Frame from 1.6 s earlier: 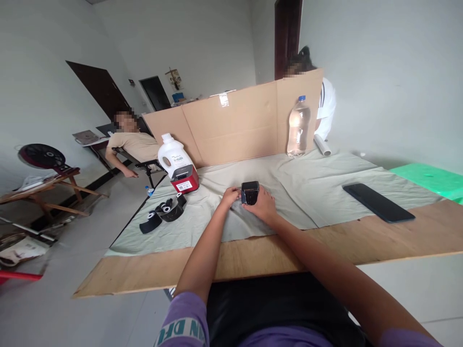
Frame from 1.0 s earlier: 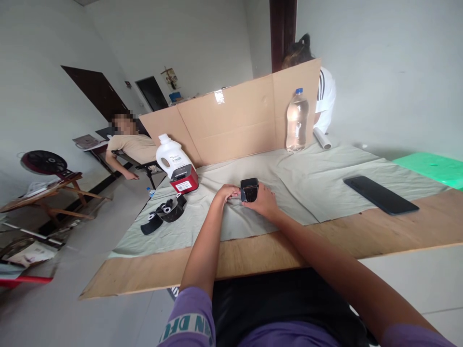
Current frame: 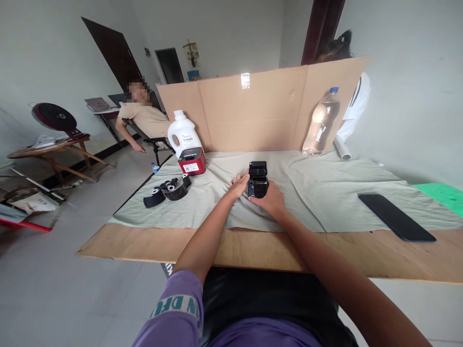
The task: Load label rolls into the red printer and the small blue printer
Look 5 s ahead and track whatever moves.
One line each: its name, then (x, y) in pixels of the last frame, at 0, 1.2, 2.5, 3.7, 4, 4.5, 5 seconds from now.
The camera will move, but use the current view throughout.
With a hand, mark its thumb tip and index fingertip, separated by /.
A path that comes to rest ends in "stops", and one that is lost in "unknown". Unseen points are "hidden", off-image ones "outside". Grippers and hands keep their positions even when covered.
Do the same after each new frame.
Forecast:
black label roll with long tail: hidden (258, 172) (212, 177) stops
black label roll with white core: (176, 189) (176, 189) (204, 177) (258, 189) stops
left hand: (248, 176)/(249, 172) (255, 176)/(257, 172) (206, 165)/(202, 162) (262, 198)/(258, 183) (263, 200)/(259, 185) (263, 200)/(260, 185) (262, 200)/(262, 189)
right hand: (249, 198)/(264, 183) (277, 177)/(282, 177) (268, 171)/(267, 171) (262, 176)/(258, 173) stops

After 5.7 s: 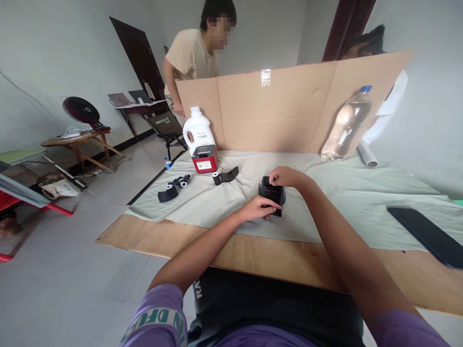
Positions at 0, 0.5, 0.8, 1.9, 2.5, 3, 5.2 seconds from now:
small blue printer: (272, 192) (271, 192) (272, 191) (273, 192) (272, 193) (321, 161) (334, 167)
red printer with black lid: (205, 159) (205, 159) (205, 159) (205, 159) (205, 159) (205, 159) (274, 168)
left hand: (278, 210)/(283, 209) (279, 211)/(284, 209) (283, 210)/(285, 207) (266, 191)/(268, 185) (269, 209)/(268, 179) (318, 176)/(319, 155) (257, 163)/(259, 156)
right hand: (275, 184)/(270, 184) (269, 186)/(271, 177) (270, 185)/(273, 177) (279, 188)/(278, 183) (275, 186)/(276, 183) (331, 146)/(321, 155) (274, 173)/(288, 155)

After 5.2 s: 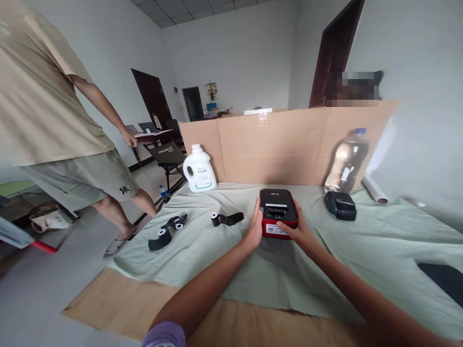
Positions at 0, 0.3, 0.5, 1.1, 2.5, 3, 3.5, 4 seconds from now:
red printer with black lid: (278, 213) (279, 226) stops
right hand: (278, 221)/(291, 197) (280, 234)/(294, 210) (280, 236)/(295, 213) (285, 239)/(295, 219) (288, 238)/(296, 217) (288, 239)/(296, 216) (297, 236)/(294, 219) (284, 205)/(283, 209)

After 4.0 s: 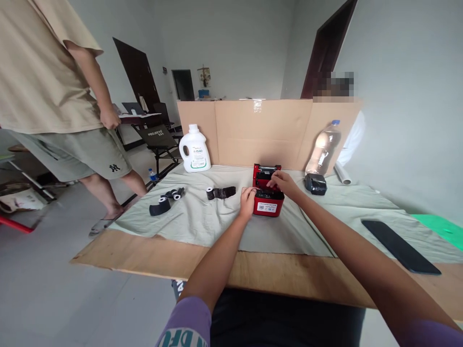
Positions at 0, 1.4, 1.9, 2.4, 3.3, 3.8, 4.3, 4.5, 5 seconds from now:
black label roll with long tail: (219, 193) (219, 193) (220, 191) (228, 183) (252, 193) (251, 194) (268, 191) (269, 192) (268, 188)
right hand: (271, 177)/(270, 180) (195, 187)/(194, 182) (206, 191)/(204, 185) (222, 173)/(228, 176) (258, 185)/(262, 188) (259, 187)/(258, 185) (271, 188)/(267, 186) (269, 188)/(265, 186) (281, 169)/(278, 171)

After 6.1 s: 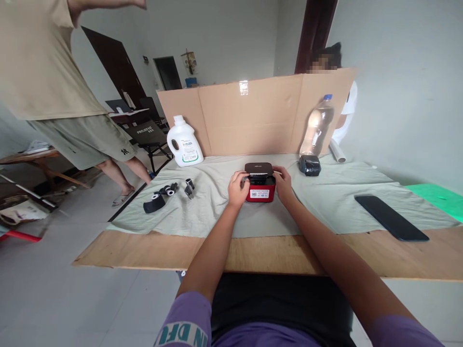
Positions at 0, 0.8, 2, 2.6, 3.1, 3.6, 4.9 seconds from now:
small blue printer: (310, 165) (310, 165) (310, 165) (310, 165) (310, 165) (307, 164) (259, 193)
red printer with black lid: (259, 182) (259, 182) (258, 182) (204, 157) (191, 162) (193, 165) (193, 165)
left hand: (246, 180)/(251, 177) (247, 179)/(250, 174) (248, 181)/(246, 173) (194, 160)/(196, 159) (180, 162)/(180, 161) (250, 201)/(252, 192) (250, 191)/(252, 188)

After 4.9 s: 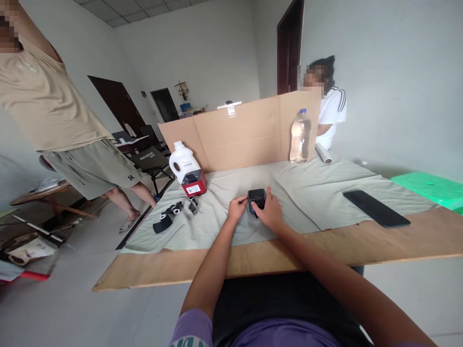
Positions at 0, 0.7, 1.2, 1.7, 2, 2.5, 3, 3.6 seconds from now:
left hand: (249, 200)/(251, 197) (249, 202)/(248, 203) (249, 201)/(248, 203) (250, 201)/(250, 199) (246, 201)/(250, 196) (244, 193)/(245, 186) (242, 195)/(246, 188) (249, 194)/(248, 185)
right hand: (254, 203)/(269, 187) (265, 193)/(273, 185) (268, 191)/(273, 185) (269, 191)/(273, 186) (269, 191)/(271, 188) (268, 193)/(264, 198) (267, 193)/(265, 202) (266, 196)/(262, 197)

